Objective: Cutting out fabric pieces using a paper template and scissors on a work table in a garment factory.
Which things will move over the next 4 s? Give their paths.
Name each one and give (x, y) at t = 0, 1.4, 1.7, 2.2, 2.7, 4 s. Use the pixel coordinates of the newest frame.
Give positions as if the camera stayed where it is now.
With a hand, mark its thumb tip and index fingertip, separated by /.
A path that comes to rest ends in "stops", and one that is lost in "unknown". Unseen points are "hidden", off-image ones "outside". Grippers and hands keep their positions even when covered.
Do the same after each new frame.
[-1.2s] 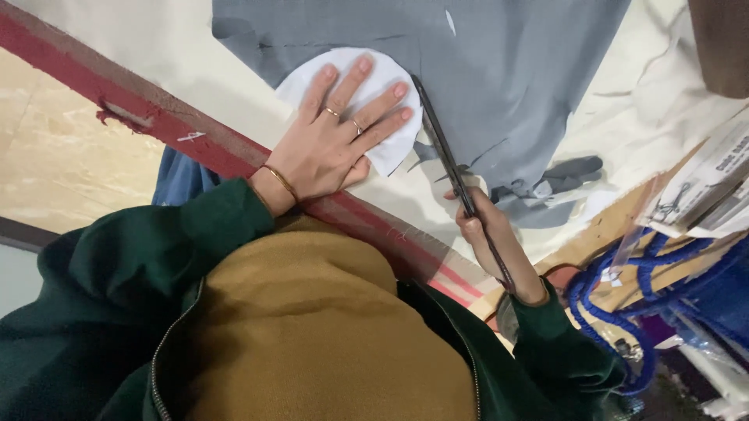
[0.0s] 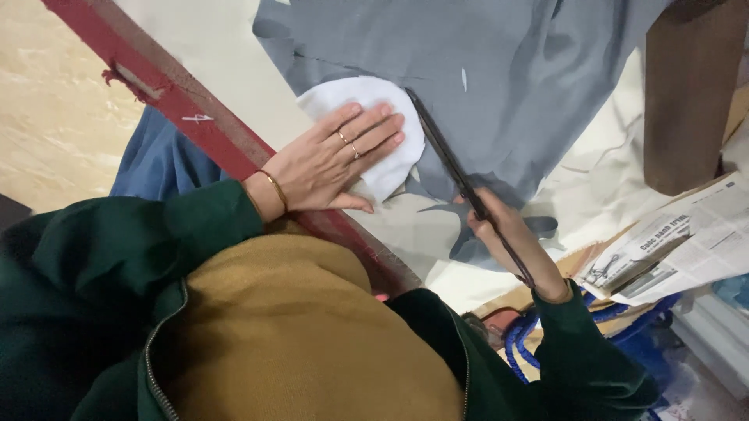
large dark metal tailor's scissors: (467, 189) (485, 197) (339, 250) (185, 166) (190, 120) (196, 90)
left hand: (374, 216)/(406, 135) (364, 188)/(396, 140) (289, 84)/(295, 76) (283, 39)/(275, 48) (286, 46)/(281, 52) (280, 37)/(285, 47)
right hand: (476, 216)/(457, 203) (496, 258)/(484, 228) (355, 273)/(321, 258) (132, 217)/(149, 155) (131, 147)/(150, 105) (163, 98)/(117, 63)

